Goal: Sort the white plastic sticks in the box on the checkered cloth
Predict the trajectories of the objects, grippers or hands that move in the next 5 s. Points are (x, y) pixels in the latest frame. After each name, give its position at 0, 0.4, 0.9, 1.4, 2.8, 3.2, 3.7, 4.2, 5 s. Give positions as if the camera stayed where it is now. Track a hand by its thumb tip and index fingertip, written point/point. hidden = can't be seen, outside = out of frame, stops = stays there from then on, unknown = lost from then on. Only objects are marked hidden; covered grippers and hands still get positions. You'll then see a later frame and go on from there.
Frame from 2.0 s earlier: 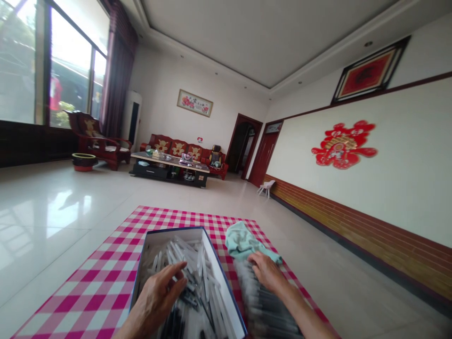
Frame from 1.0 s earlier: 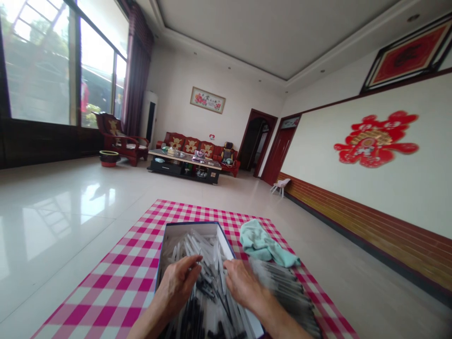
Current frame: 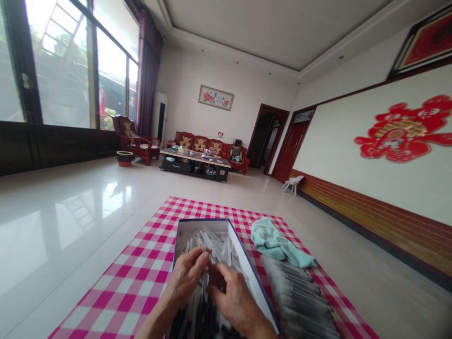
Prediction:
translucent white pen barrel: (205, 259) (199, 250) (199, 250) (209, 262) (207, 262) (210, 262) (211, 262) (214, 265) (215, 268)
thin black pen refill: hidden hidden (208, 276) (238, 250) hidden hidden hidden hidden hidden
left hand: (209, 253)/(212, 256) (204, 247)/(206, 241) (206, 248)/(207, 242) (213, 262)/(217, 249) (215, 261)/(218, 254) (216, 262)/(218, 260) (217, 263)/(218, 259) (219, 266)/(220, 262) (217, 271)/(219, 277)
right hand: (214, 287)/(208, 281) (224, 298)/(216, 301) (208, 288)/(213, 298) (254, 239)/(254, 240) (233, 320)/(224, 320) (227, 316)/(221, 317) (228, 256)/(224, 252) (224, 259)/(221, 255) (224, 263)/(220, 262)

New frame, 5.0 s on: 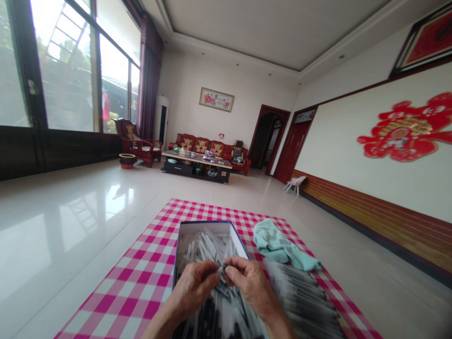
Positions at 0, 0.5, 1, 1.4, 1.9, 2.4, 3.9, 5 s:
translucent white pen barrel: (217, 271) (218, 274) (219, 275) (220, 273) (220, 274) (219, 274) (204, 248) (221, 265)
left hand: (219, 274)/(221, 281) (218, 278)/(218, 287) (217, 278)/(219, 288) (217, 277)/(222, 283) (218, 279)/(221, 285) (218, 278)/(219, 288) (209, 253)/(213, 249) (220, 270)/(225, 277)
right hand: (226, 267)/(222, 265) (226, 261)/(229, 281) (227, 264)/(228, 279) (230, 265)/(227, 274) (229, 260)/(229, 279) (226, 261)/(228, 283) (228, 334)/(221, 329) (233, 262)/(231, 259)

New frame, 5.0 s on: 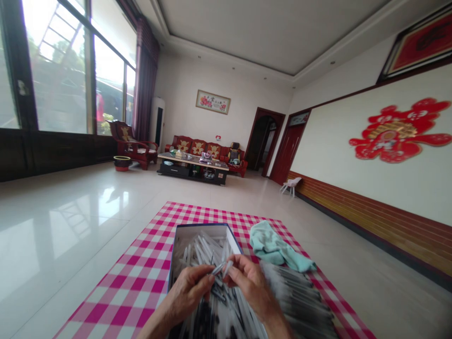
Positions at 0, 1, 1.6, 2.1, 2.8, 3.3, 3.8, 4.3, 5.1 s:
translucent white pen barrel: (217, 269) (220, 269) (222, 269) (220, 303) (220, 304) (221, 304) (230, 295) (228, 302) (302, 279)
clear pen cap: (227, 267) (231, 258) (228, 264) hidden hidden hidden hidden hidden hidden
left hand: (216, 274)/(221, 281) (217, 276)/(221, 286) (220, 274)/(216, 295) (214, 303)/(213, 315) (211, 314)/(213, 324) (212, 314)/(214, 322) (210, 301)/(215, 301) (212, 302)/(217, 297) (209, 295)/(211, 280)
right hand: (229, 266)/(227, 263) (231, 258)/(230, 256) (226, 266)/(227, 264) (230, 308)/(219, 306) (226, 307)/(220, 315) (227, 296)/(220, 311) (245, 297)/(237, 292) (246, 303)/(234, 301) (304, 279)/(298, 276)

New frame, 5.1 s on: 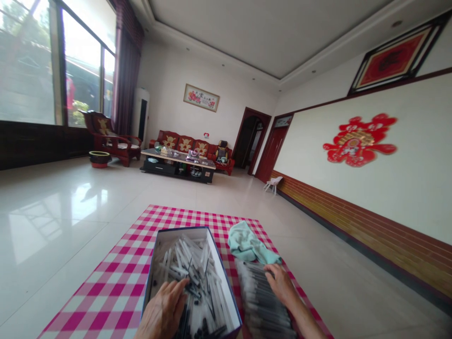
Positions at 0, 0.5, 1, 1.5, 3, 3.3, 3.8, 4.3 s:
translucent white pen barrel: (267, 272) (272, 257) (262, 260) (249, 263) hidden hidden hidden hidden
translucent white pen barrel: hidden hidden hidden hidden (198, 284) (197, 282) (186, 287) (194, 283)
left hand: (183, 294)/(187, 281) (184, 294)/(188, 282) (184, 293)/(188, 284) (183, 293)/(187, 285) (178, 287)/(186, 284) (179, 289)/(186, 287) (181, 289)/(185, 276) (180, 284)/(182, 285)
right hand: (268, 272)/(264, 270) (272, 258)/(270, 252) (263, 261)/(258, 257) (257, 266)/(251, 268) (205, 294)/(201, 285) (208, 290)/(201, 286) (200, 294)/(191, 291) (209, 278)/(203, 276)

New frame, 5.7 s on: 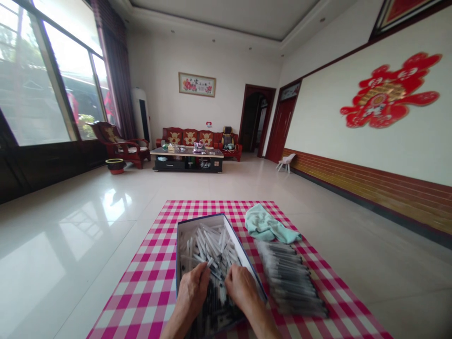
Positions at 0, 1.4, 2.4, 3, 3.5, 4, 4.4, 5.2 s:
thin black pen refill: hidden (233, 259) (218, 263) hidden hidden hidden hidden hidden
left hand: (206, 269)/(211, 267) (210, 278)/(217, 271) (213, 271)/(218, 269) (207, 266)/(212, 260) (208, 267)/(213, 261) (211, 270)/(217, 266) (214, 272)/(222, 271) (213, 274)/(222, 271)
right hand: (232, 274)/(228, 276) (242, 249)/(244, 238) (223, 260)/(219, 260) unknown

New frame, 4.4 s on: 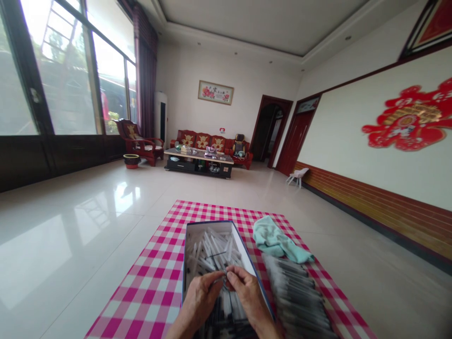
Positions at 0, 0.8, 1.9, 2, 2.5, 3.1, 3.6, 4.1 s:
left hand: (221, 280)/(229, 280) (220, 282)/(229, 281) (222, 281)/(224, 292) (222, 281)/(224, 292) (222, 282)/(225, 290) (222, 283)/(225, 294) (222, 281)/(224, 292) (217, 277)/(222, 277)
right hand: (228, 272)/(226, 271) (226, 276)/(222, 275) (230, 271)/(228, 283) (229, 273)/(227, 282) (231, 272)/(231, 283) (230, 272)/(231, 286) (236, 267)/(236, 282) (233, 298)/(224, 295)

